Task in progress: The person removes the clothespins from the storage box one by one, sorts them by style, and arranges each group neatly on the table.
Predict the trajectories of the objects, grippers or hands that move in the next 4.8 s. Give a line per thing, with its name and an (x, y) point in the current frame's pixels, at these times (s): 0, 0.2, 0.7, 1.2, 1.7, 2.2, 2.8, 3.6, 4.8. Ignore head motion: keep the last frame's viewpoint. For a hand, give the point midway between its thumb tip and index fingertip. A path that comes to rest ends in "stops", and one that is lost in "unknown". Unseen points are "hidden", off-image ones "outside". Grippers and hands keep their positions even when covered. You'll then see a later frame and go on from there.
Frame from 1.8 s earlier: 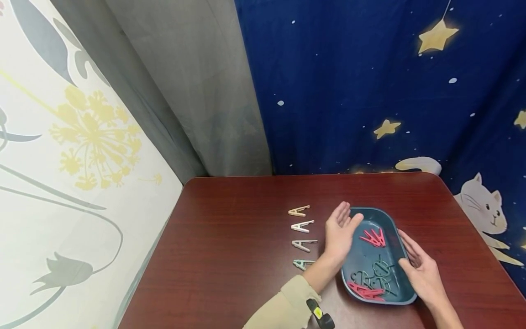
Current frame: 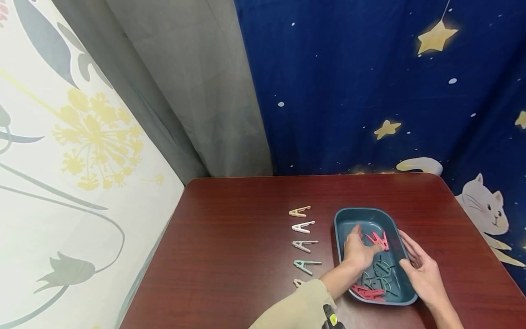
red clothespin: (374, 239) (375, 240) (378, 240) (380, 241) (382, 243) (382, 239) (383, 228) (378, 218) (299, 207)
red clothespin: (382, 240) (383, 241) (386, 239) (387, 242) (389, 245) (390, 248) stops

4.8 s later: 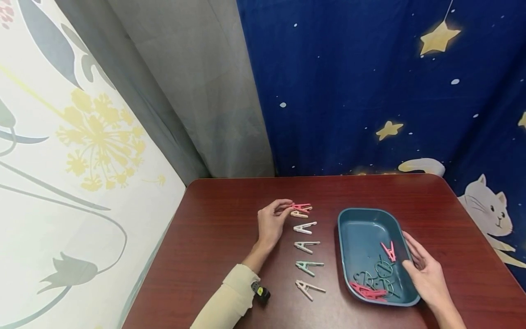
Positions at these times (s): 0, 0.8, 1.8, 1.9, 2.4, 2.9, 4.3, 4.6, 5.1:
red clothespin: (301, 207) (281, 221) stops
left hand: (290, 206) (270, 220) (270, 222) (270, 221) (266, 216) (264, 186) (378, 236) (382, 241) (385, 245)

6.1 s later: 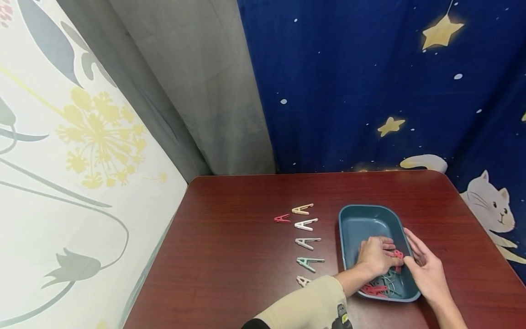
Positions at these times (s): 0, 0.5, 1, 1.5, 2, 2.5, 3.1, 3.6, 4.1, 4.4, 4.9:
red clothespin: (398, 258) (399, 256) (396, 245) (396, 237) (396, 231) (372, 212) (339, 207) (306, 207) (285, 223) (281, 230) (281, 233)
left hand: (398, 252) (400, 251) (396, 241) (396, 234) (397, 228) (373, 210) (333, 209) (297, 212) (275, 225) (270, 230) (271, 231)

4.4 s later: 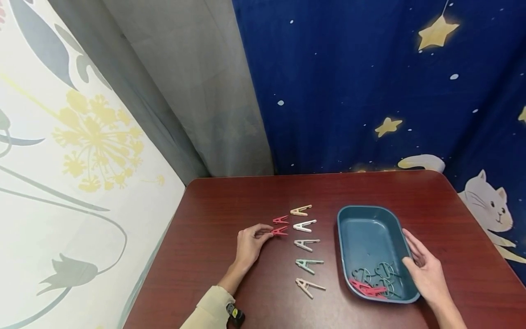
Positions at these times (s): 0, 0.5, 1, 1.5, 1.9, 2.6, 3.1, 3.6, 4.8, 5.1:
left hand: (269, 232) (270, 233) (270, 234) (267, 230) (259, 205) (309, 189) (355, 210) (383, 246) (378, 292) (378, 292)

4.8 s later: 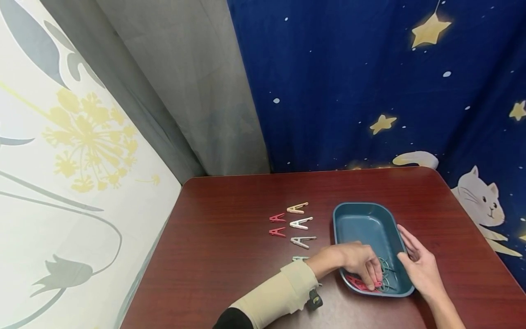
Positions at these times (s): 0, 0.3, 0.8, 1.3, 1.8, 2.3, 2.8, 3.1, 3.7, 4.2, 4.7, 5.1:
red clothespin: (372, 285) (373, 283) (382, 277) (384, 261) (383, 244) (337, 226) (286, 229) (277, 239) (277, 248) stops
left hand: (373, 287) (374, 288) (384, 275) (381, 257) (373, 242) (325, 226) (276, 229) (265, 239) (265, 248) stops

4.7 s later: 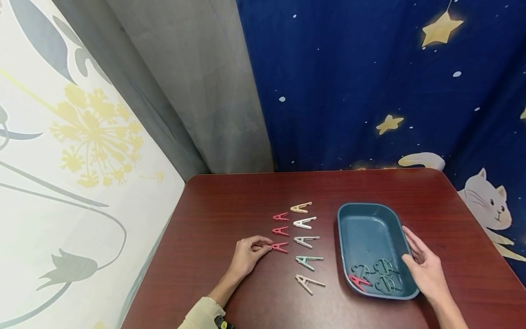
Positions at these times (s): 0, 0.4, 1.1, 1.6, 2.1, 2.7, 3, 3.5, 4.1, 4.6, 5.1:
left hand: (268, 247) (267, 244) (272, 190) (309, 188) (350, 220) (366, 255) (369, 267) (367, 281) (361, 284) (360, 285) (370, 285)

